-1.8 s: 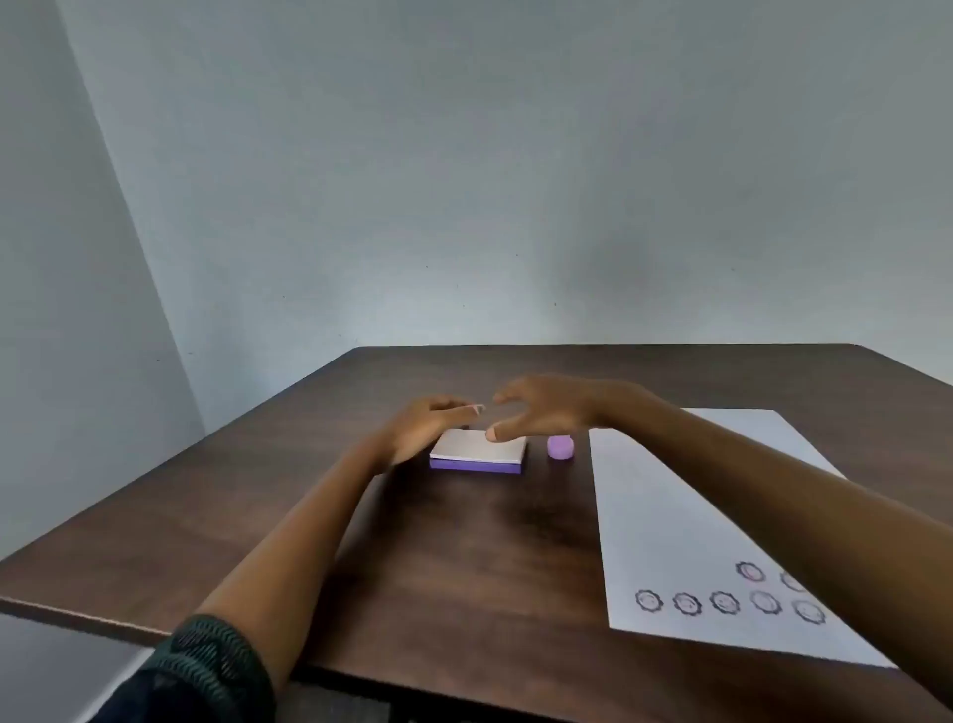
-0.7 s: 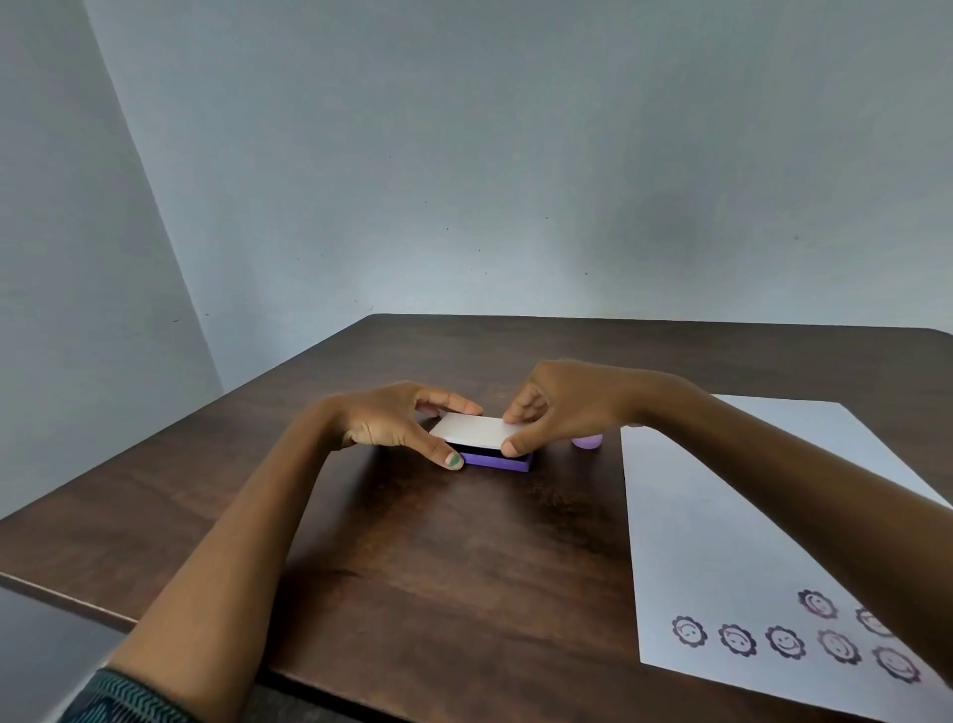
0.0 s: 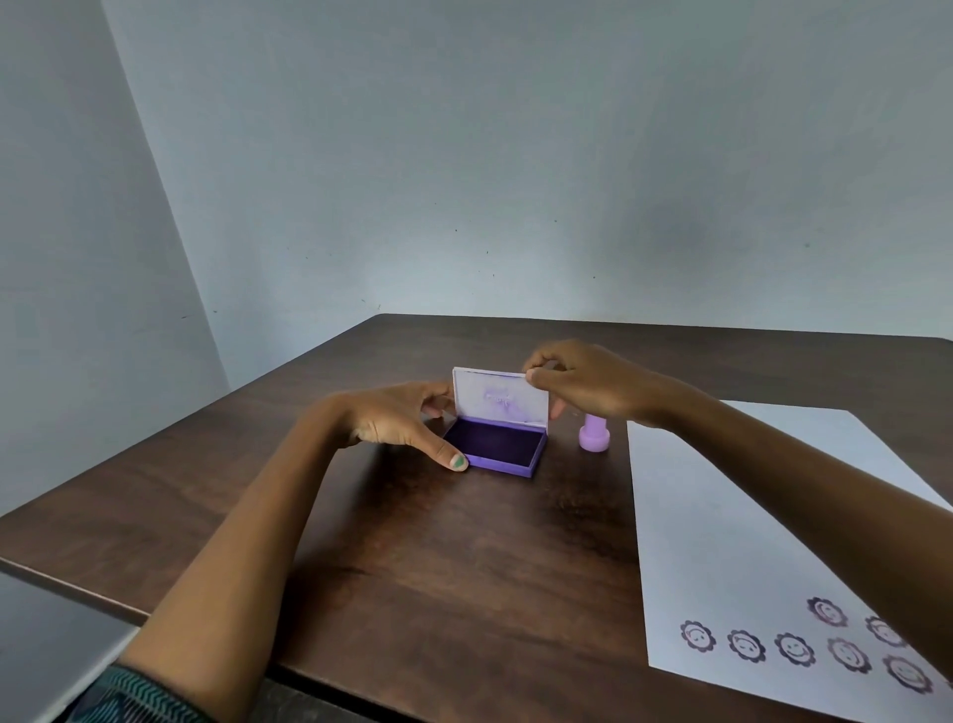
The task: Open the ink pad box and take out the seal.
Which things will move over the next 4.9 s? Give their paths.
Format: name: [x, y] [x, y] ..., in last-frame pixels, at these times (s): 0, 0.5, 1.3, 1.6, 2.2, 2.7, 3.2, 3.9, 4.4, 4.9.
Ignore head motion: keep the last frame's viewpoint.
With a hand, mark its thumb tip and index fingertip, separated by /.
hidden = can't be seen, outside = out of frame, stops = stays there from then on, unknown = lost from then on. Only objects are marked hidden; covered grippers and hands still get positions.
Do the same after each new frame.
purple ink pad box with white lid: [497, 434] [500, 434] [502, 441] [522, 456] stops
small lilac seal stamp: [594, 432] [594, 432] [594, 432] [594, 432] [586, 404] [588, 380] [587, 371] [626, 350] [633, 354] [633, 358]
round stamp cap with yellow smiley: hidden hidden hidden hidden hidden [567, 375] [562, 367] [590, 401] [597, 462] [597, 464]
left hand: [466, 466]/[486, 411] [462, 468]/[483, 402] [466, 464]/[479, 418] [476, 453]/[483, 393] [549, 419]/[537, 358] [576, 391]/[575, 345] [564, 380]/[563, 347] [597, 409]/[603, 389] [615, 459]/[615, 432] [543, 395]/[536, 366]
right hand: [530, 371]/[524, 385] [546, 383]/[570, 401] [529, 374]/[578, 404] [545, 357]/[587, 376] [578, 411]/[570, 398] [591, 386]/[572, 369] [586, 380]/[571, 361] [619, 353]/[611, 338] stops

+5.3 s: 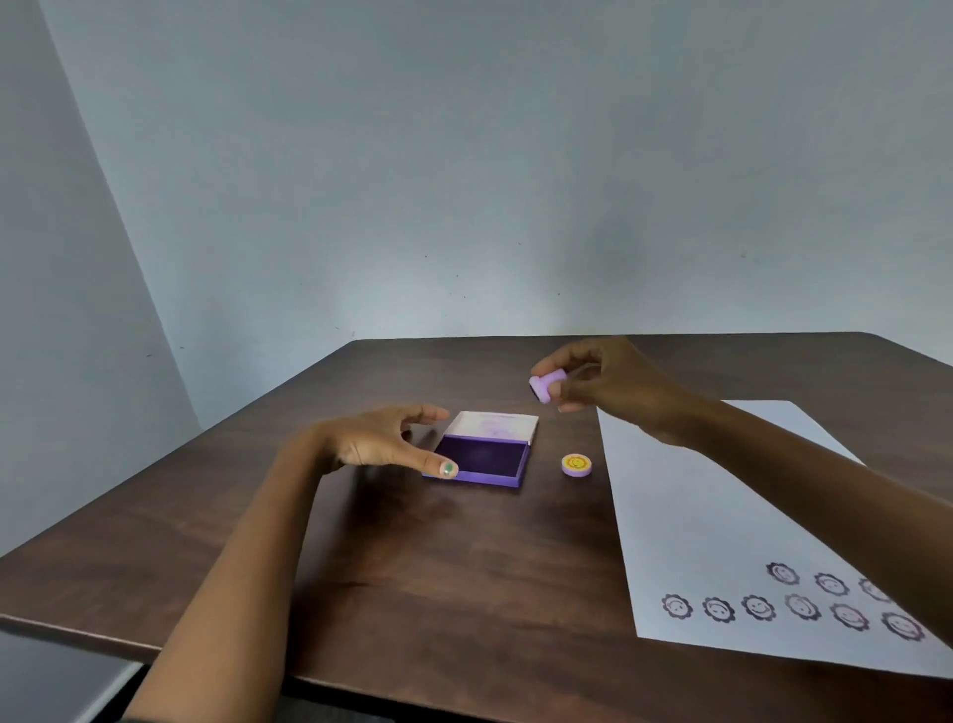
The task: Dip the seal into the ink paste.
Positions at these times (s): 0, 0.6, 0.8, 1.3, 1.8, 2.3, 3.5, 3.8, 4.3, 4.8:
purple ink pad box with white lid: [487, 450] [483, 460] [482, 460] [483, 462] [481, 463] [480, 466] [467, 467] [475, 468] stops
small lilac seal stamp: [548, 386] [459, 429] [449, 429] [450, 436] stops
left hand: [459, 473]/[454, 415] [444, 476]/[450, 437] stops
right hand: [548, 389]/[534, 376] [463, 433]/[447, 416] [450, 434]/[437, 418] [445, 427]/[432, 423] [446, 424]/[439, 416] [448, 430]/[441, 425] [454, 431]/[451, 436] [450, 425]/[443, 421] [450, 431]/[444, 424] [456, 422]/[451, 417]

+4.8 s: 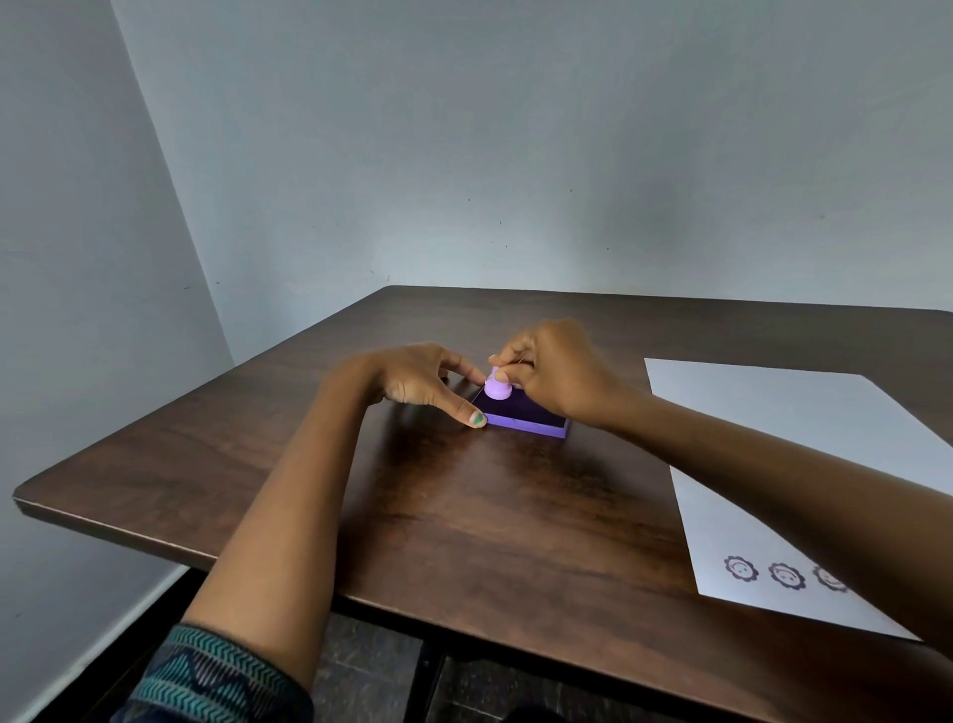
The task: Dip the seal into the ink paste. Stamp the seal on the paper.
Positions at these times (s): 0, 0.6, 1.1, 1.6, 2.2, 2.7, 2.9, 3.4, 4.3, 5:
purple ink pad box with white lid: [523, 414] [522, 415] [531, 400] [565, 385] stops
small lilac seal stamp: [497, 385] [498, 387] [542, 333] [701, 321] [794, 416] [814, 502] [819, 510] [815, 515] [811, 520] [807, 520]
left hand: [487, 421]/[492, 385] [487, 420]/[493, 386] [484, 418]/[489, 381] [551, 366]/[530, 331] [715, 494]/[714, 431] [705, 495]/[697, 429] [705, 495]/[696, 428] [712, 500]/[699, 430] [711, 500]/[703, 432] [703, 500]/[703, 434]
right hand: [501, 368]/[496, 363] [499, 373]/[493, 369] [559, 330]/[546, 321] [735, 320]/[702, 306] [826, 406]/[779, 386] [807, 506]/[778, 481] [805, 515]/[782, 496] [797, 518]/[776, 500] [802, 543]/[783, 513] [791, 541]/[783, 518]

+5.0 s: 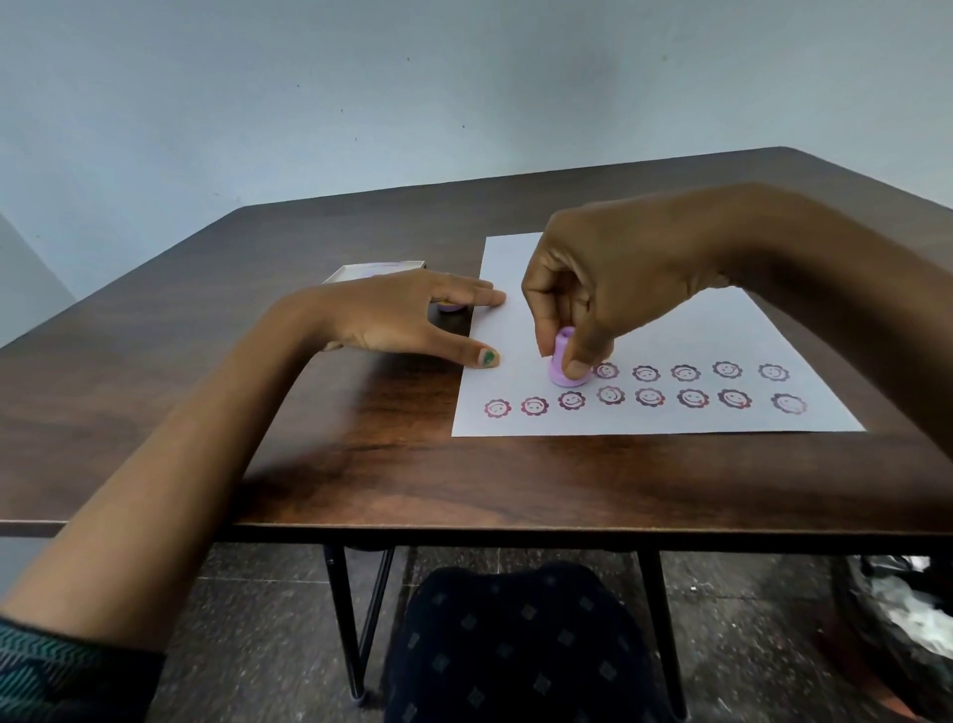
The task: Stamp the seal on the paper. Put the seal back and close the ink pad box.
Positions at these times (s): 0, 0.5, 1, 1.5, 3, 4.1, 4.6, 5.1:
small lilac seal stamp: [567, 358] [569, 357] [589, 248] [580, 227] [526, 210] [512, 212] [509, 213] [478, 233]
round stamp cap with yellow smiley: [450, 307] [450, 307] [450, 307] [450, 307] [475, 224] [488, 214] [485, 217] hidden
left hand: [495, 361]/[517, 301] [497, 360]/[517, 301] [497, 360]/[515, 298] [496, 342]/[508, 284] [469, 223]/[484, 219] [476, 221]/[487, 193] [475, 224]/[481, 199] [390, 192]/[403, 199]
right hand: [555, 380]/[548, 360] [552, 383]/[548, 360] [609, 248]/[574, 238] [606, 213]/[575, 203] [536, 213]/[534, 193] [509, 228]/[507, 194] [505, 222]/[500, 190] [484, 229]/[467, 222]

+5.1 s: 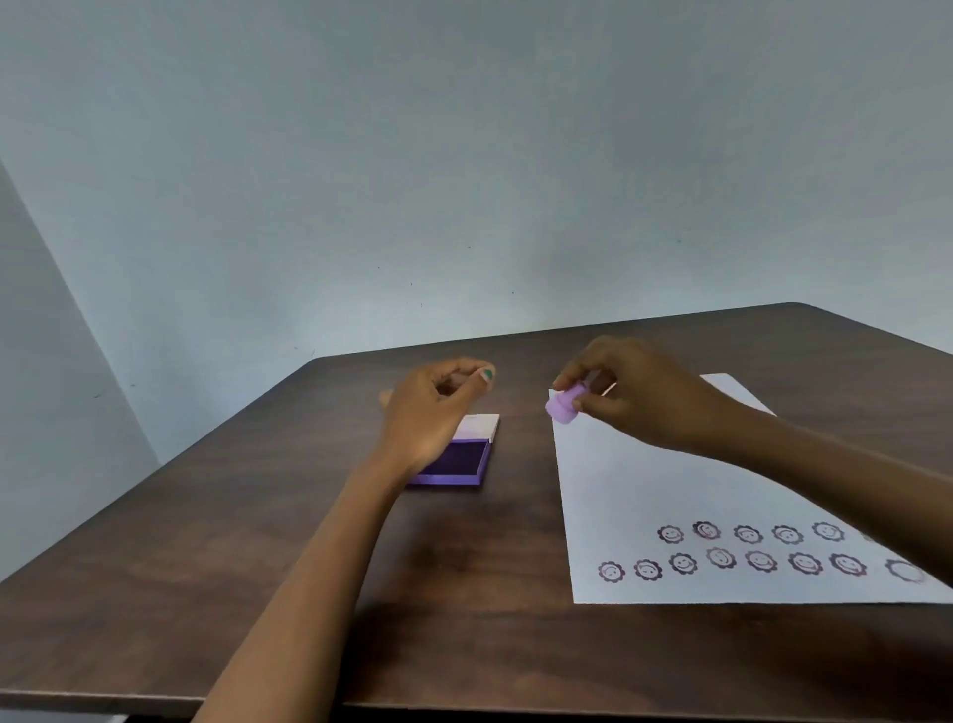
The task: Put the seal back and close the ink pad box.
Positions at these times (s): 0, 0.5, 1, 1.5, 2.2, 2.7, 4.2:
purple ink pad box with white lid: [462, 453] [462, 453] [462, 453] [434, 451] [425, 450] [414, 462] [431, 471]
small lilac seal stamp: [567, 401] [532, 423] stops
left hand: [490, 368]/[497, 371] [479, 372]/[483, 382] [473, 445]/[429, 384] [438, 488]/[417, 448] [442, 485]/[408, 449] [436, 488]/[411, 461] [425, 467]/[432, 436]
right hand: [571, 397]/[555, 391] [533, 426]/[518, 412] [489, 381]/[488, 383] [474, 412]/[476, 410] [472, 390]/[456, 387] [457, 424]/[436, 421] [457, 465]/[455, 437]

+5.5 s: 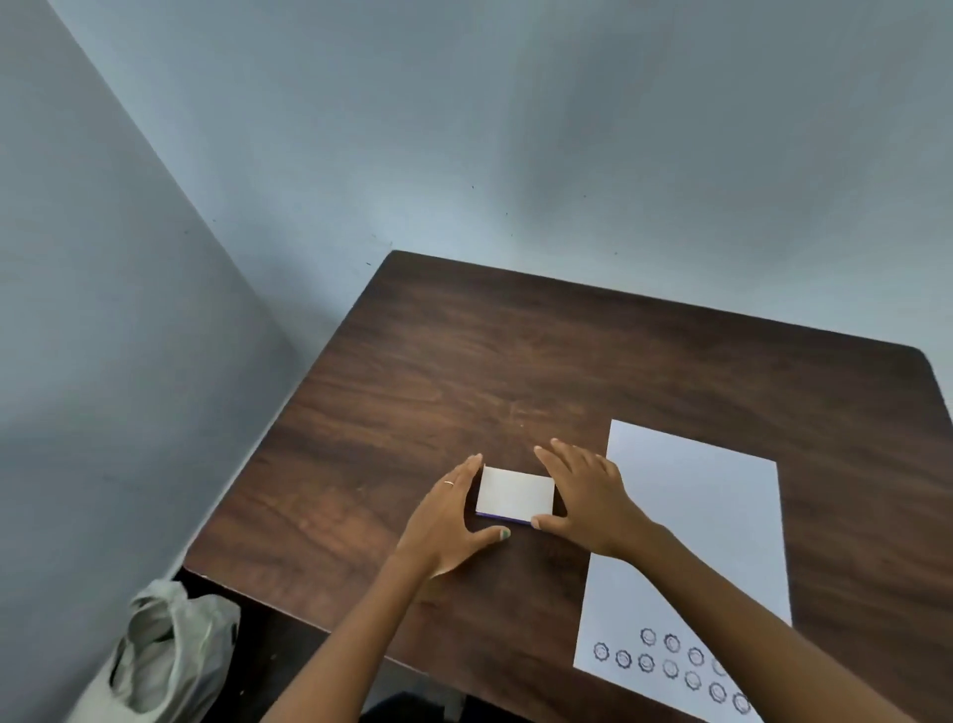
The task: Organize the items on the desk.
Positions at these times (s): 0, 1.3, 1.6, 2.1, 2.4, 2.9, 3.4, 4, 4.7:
purple ink pad box with white lid: [515, 496] [508, 465] [518, 466] [523, 464] [525, 463] [533, 467] stops
left hand: [511, 527]/[480, 450] [495, 502]/[482, 440] [521, 505]/[524, 451] [521, 499]/[532, 455] [522, 499]/[533, 452] [524, 506]/[531, 458] [523, 506]/[529, 455] [527, 510]/[532, 456] [572, 456]/[567, 402]
right hand: [524, 514]/[535, 442] [566, 445]/[576, 430] [598, 491]/[600, 467] [573, 468]/[575, 474] [564, 477]/[574, 464] [612, 567]/[644, 468] [595, 568]/[641, 471] [592, 569]/[631, 466] [608, 476]/[639, 425]

